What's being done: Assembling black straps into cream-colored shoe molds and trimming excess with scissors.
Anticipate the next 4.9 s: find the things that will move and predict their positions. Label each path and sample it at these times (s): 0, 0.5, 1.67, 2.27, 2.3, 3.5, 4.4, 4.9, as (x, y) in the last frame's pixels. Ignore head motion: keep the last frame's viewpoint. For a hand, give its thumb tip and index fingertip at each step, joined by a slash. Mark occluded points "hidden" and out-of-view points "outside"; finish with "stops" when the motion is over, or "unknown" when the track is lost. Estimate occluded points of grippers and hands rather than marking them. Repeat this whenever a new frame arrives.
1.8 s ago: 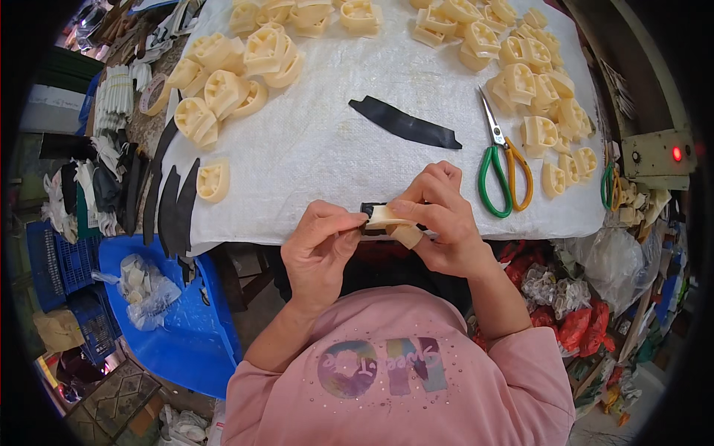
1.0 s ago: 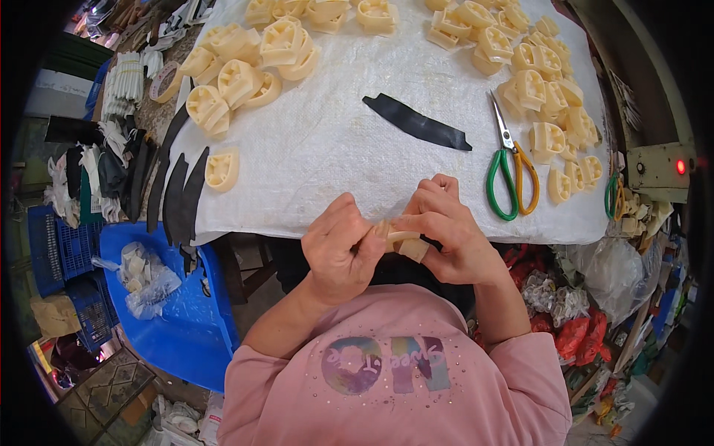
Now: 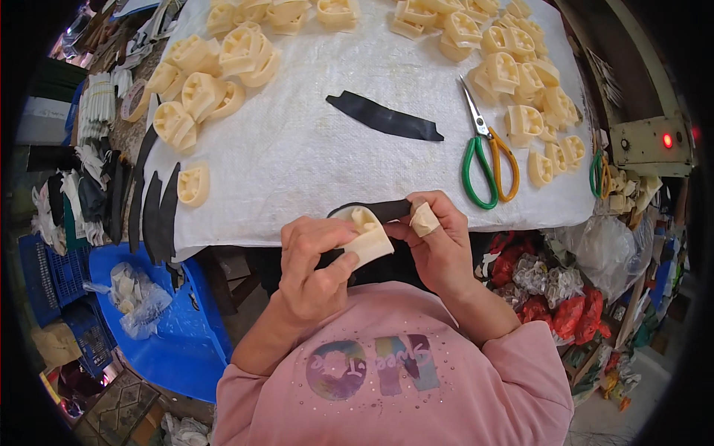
cream plastic heel mold: (366, 235) (371, 224) (361, 228) (382, 239) (383, 238) (375, 229) (362, 228) (359, 219)
black leather strap: (377, 209) (365, 201) (378, 216) (357, 235) (358, 234) (367, 201) (357, 199) (343, 194)
left hand: (353, 256)/(353, 258) (371, 249)/(373, 253) (359, 241)/(341, 233) (378, 237)/(365, 231) (379, 238)/(368, 230) (352, 226)/(367, 168) (335, 205)/(340, 163) (344, 215)/(338, 175)
right hand: (422, 211)/(404, 201) (405, 218)/(383, 205) (396, 224)/(379, 191) (391, 221)/(392, 209) (391, 221)/(393, 208) (377, 254)/(373, 187) (367, 221)/(347, 188) (376, 220)/(356, 186)

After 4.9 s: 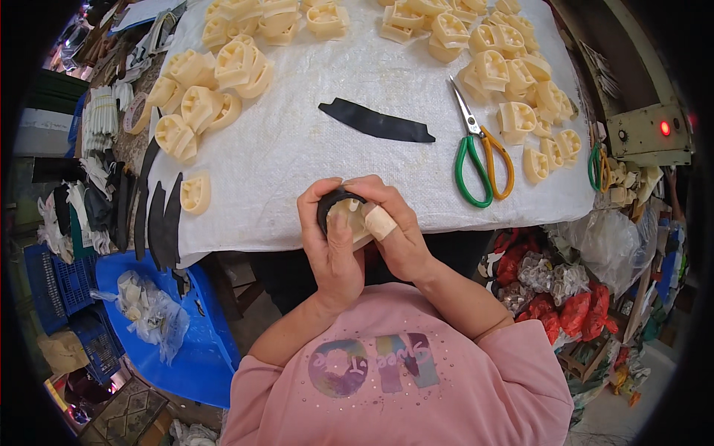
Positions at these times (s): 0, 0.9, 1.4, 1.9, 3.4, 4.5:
cream plastic heel mold: (350, 221) (357, 205) (362, 226) (366, 218) (379, 233) (371, 233)
black leather strap: (334, 197) (374, 196) (362, 247) (365, 185) (358, 218) (367, 208)
left hand: (334, 217)/(329, 180) (376, 239)/(337, 169) (367, 242)/(358, 194) (377, 224)/(345, 195) (360, 237)/(363, 237) (353, 242)/(362, 244)
right hand: (366, 221)/(345, 189) (362, 222)/(362, 188) (372, 205)/(372, 198) (385, 184)/(371, 176) (376, 202)/(357, 209) (382, 245)/(374, 228)

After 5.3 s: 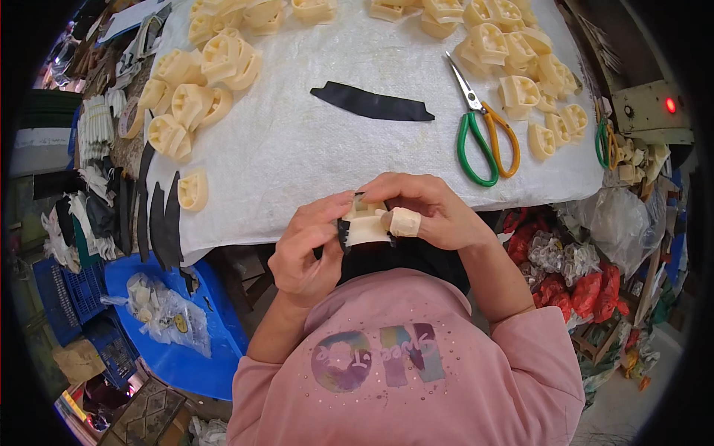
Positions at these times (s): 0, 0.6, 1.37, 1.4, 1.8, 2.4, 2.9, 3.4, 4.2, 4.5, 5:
black leather strap: (344, 229) (352, 187) hidden hidden hidden hidden hidden hidden hidden hidden hidden
cream plastic heel mold: (193, 190) (193, 190) (193, 190) (193, 190) (193, 190) (193, 190) (198, 186) (316, 137) (343, 218) (347, 221) (340, 218)
black leather strap: (371, 104) (371, 104) (365, 101) (365, 100) (358, 109) (293, 233) (149, 232) (166, 226) (293, 195) (301, 196) (296, 205)
left hand: (350, 230)/(331, 228) (349, 228)/(341, 220) (184, 301)/(179, 299) (186, 305)/(181, 303) (191, 281)/(185, 275) (278, 231)/(308, 234) (129, 259)/(135, 221) (143, 245)/(152, 212) (280, 207)/(308, 164) (278, 210)/(317, 169) (283, 218)/(320, 179)
right hand: (384, 221)/(363, 201) (376, 212)/(355, 202) (390, 112)/(389, 91) (391, 110)/(391, 89) (394, 115)/(382, 109) (306, 201)/(281, 190) (212, 202)/(188, 183) (347, 145)/(307, 113) (355, 205)/(347, 203) (352, 210)/(349, 204) (351, 209)/(346, 198)

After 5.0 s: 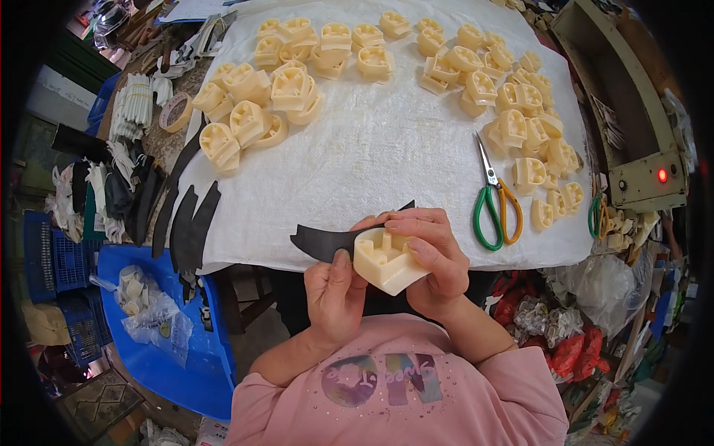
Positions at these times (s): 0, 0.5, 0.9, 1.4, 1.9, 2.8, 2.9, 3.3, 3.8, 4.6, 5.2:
cream plastic heel mold: (387, 260) (379, 242) (383, 237) (386, 229) (376, 258) (384, 256) (384, 256) (382, 266) (352, 241) (386, 255) (390, 268)
black leather strap: (347, 242) (351, 229) (382, 221) (382, 210) (366, 242) (368, 245) (369, 247) (368, 234) (367, 216) (379, 235) (385, 245)
left hand: (336, 251)/(371, 225) (315, 239)/(336, 220) (353, 240)/(368, 221) (356, 248)/(359, 213) (369, 263)/(386, 235) (372, 263)/(369, 253) (373, 262)/(369, 254) (386, 269)/(372, 264) (340, 265)/(345, 269) (381, 275)/(384, 276) (377, 280)/(380, 283)
right hand: (392, 254)/(405, 244) (394, 258)/(390, 246) (405, 257)/(391, 243) (403, 249)/(390, 232) (390, 273)/(382, 267) (391, 270)/(385, 254) (394, 271)/(385, 254) (394, 276)/(383, 260) (391, 292)/(405, 257) (419, 257)/(398, 236) (397, 276)/(384, 234)

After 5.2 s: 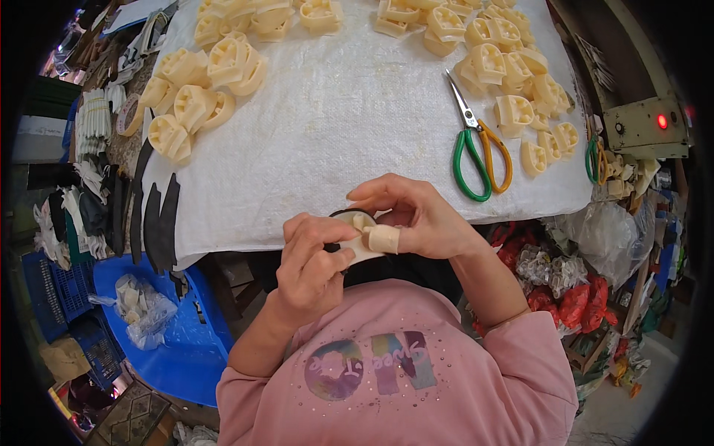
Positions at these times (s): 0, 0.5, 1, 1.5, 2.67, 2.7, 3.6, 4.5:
cream plastic heel mold: (359, 236) (365, 225) (364, 219) (351, 213) (335, 231) (337, 232) (343, 223) (353, 230)
black leather strap: (349, 211) (373, 249) (350, 210) (330, 189) (324, 199) (325, 201) (324, 200) (350, 254)
left hand: (348, 251)/(347, 256) (358, 229)/(348, 219) (358, 228)/(347, 222) (296, 230)/(283, 173) (311, 213)/(314, 174) (309, 212)/(313, 175) (339, 240)/(316, 173) (356, 239)/(347, 195)
right hand: (367, 245)/(348, 198) (380, 212)/(370, 197) (377, 227)/(377, 201) (364, 229)/(352, 169) (347, 229)/(319, 200) (350, 230)/(321, 194) (351, 215)/(333, 182) (360, 208)/(355, 201)

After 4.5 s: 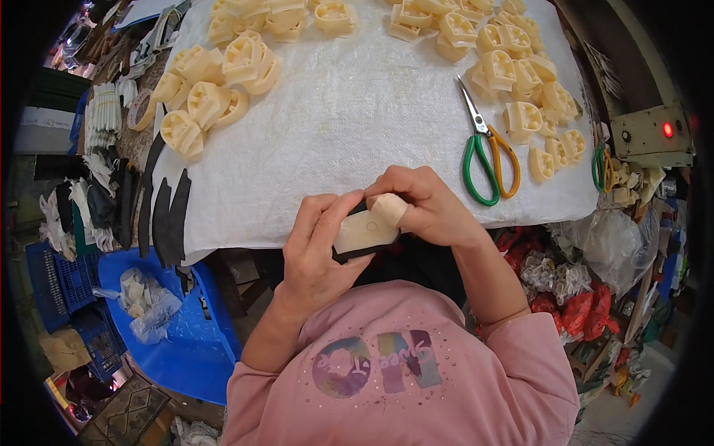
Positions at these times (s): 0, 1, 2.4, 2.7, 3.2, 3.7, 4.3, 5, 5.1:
cream plastic heel mold: (364, 230) (354, 204) (357, 225) (353, 228) (361, 232) (362, 229) (351, 230) (196, 311) (193, 304)
black leather strap: (360, 253) (355, 177) (360, 198) (357, 199) (363, 203) (362, 204) (351, 203) (197, 317) (191, 308)
left hand: (366, 239)/(359, 195) (356, 213)/(342, 188) (343, 235)/(348, 237) (343, 237)/(342, 238) (349, 240)/(345, 241) (350, 241)/(351, 239) (343, 238)/(341, 240) (199, 314)/(187, 303) (190, 303)/(177, 294)
right hand: (372, 208)/(367, 201) (357, 219)/(361, 164) (374, 197)/(345, 198) (387, 244)/(363, 207) (386, 248)/(373, 226) (375, 241)/(371, 227) (368, 236)/(352, 219) (356, 171)/(342, 143) (353, 170)/(339, 144)

